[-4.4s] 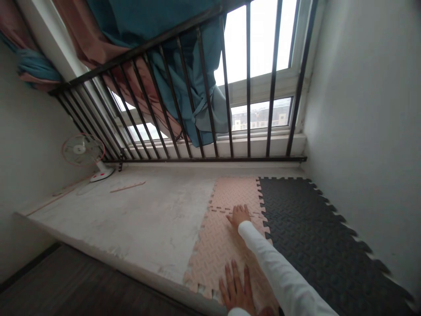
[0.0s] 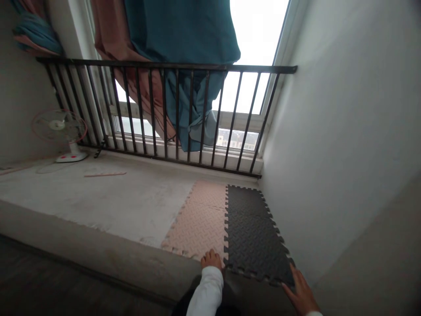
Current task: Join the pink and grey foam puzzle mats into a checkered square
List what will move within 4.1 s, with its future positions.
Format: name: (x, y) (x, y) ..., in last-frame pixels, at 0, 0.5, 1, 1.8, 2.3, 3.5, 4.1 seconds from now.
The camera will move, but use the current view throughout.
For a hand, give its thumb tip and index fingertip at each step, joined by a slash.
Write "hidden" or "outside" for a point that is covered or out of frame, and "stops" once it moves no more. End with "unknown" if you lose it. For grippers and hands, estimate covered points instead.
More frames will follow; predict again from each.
pink foam puzzle mat: (197, 231) (199, 233) (199, 236) (199, 240) (199, 238) (199, 229) (197, 226)
left hand: (215, 259)/(217, 256) (215, 259)/(217, 256) (214, 268)/(214, 254) (211, 271)/(212, 261) (213, 274)/(210, 256) (205, 247)/(202, 252) (193, 245)/(189, 254)
right hand: (282, 279)/(286, 263) (277, 312)/(276, 288) (273, 299)/(268, 275) (261, 256)/(268, 246) stops

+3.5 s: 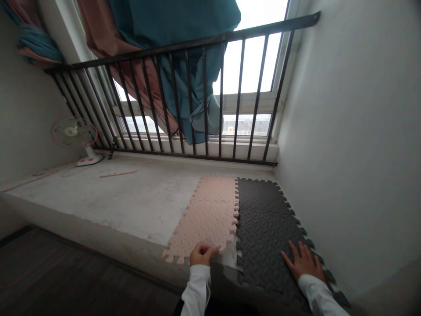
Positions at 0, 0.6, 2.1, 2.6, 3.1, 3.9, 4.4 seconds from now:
pink foam puzzle mat: (205, 226) (205, 224) hidden hidden outside (189, 235) (192, 222)
pink foam puzzle mat: (218, 189) (221, 184) hidden (192, 225) (187, 237) hidden hidden
left hand: (214, 247)/(210, 252) (200, 245)/(196, 255) unknown
right hand: (283, 254)/(291, 242) (283, 254)/(291, 241) (247, 251)/(246, 244) (203, 241)/(209, 249) (211, 270)/(212, 261) (288, 248)/(289, 239) (288, 250)/(289, 239)

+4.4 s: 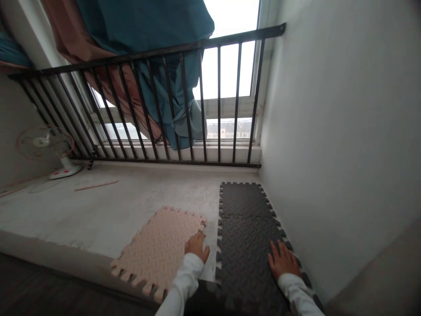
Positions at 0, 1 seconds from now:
dark grey foam puzzle mat: (244, 200) (250, 174)
left hand: (206, 248)/(205, 237) (227, 169)/(225, 168)

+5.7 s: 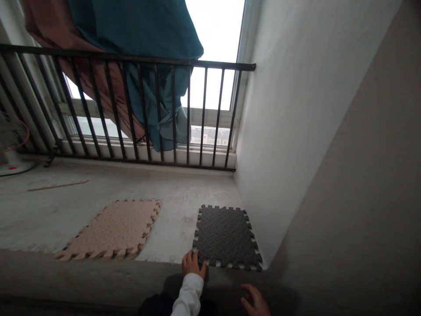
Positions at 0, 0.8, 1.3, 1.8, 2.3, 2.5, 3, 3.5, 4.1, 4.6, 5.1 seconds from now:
pink foam puzzle mat: (117, 227) (117, 227) (120, 224) (176, 233) (178, 228) (173, 227) (162, 225) (169, 228) stops
dark grey foam puzzle mat: (226, 235) (220, 234) (223, 229) stops
left hand: (199, 262)/(196, 251) (193, 263)/(187, 247) (144, 236)/(149, 237) (208, 261)/(211, 250) (208, 257)/(213, 248) (204, 250)/(209, 242) (189, 248)/(193, 240) (197, 258)/(202, 248) (194, 253)/(197, 250) (197, 252)/(199, 252) (195, 258)/(199, 255)
right hand: (244, 297)/(238, 286) (241, 237)/(244, 234) stops

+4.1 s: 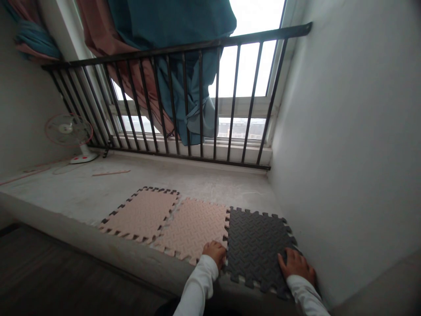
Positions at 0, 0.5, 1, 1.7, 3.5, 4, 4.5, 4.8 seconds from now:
pink foam puzzle mat: (142, 213) (142, 213) (142, 213) (142, 213) hidden (164, 205) (252, 211) (248, 215)
left hand: (223, 260)/(226, 257) (227, 260)/(229, 260) (225, 267)/(229, 263) (226, 245)/(228, 238) unknown

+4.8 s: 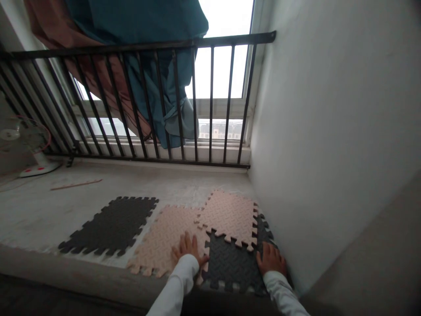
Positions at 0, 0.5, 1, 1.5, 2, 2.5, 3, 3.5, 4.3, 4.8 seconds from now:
pink foam puzzle mat: (229, 216) (231, 202) (234, 197) stops
right hand: (261, 252)/(261, 243) (236, 233)/(235, 226) (249, 219)/(249, 212) (245, 218)/(248, 211) (241, 215)/(242, 209) (240, 215)/(239, 212) (230, 215)/(234, 209) (220, 216)/(223, 209) (231, 212)/(239, 206) (240, 218)/(250, 210)

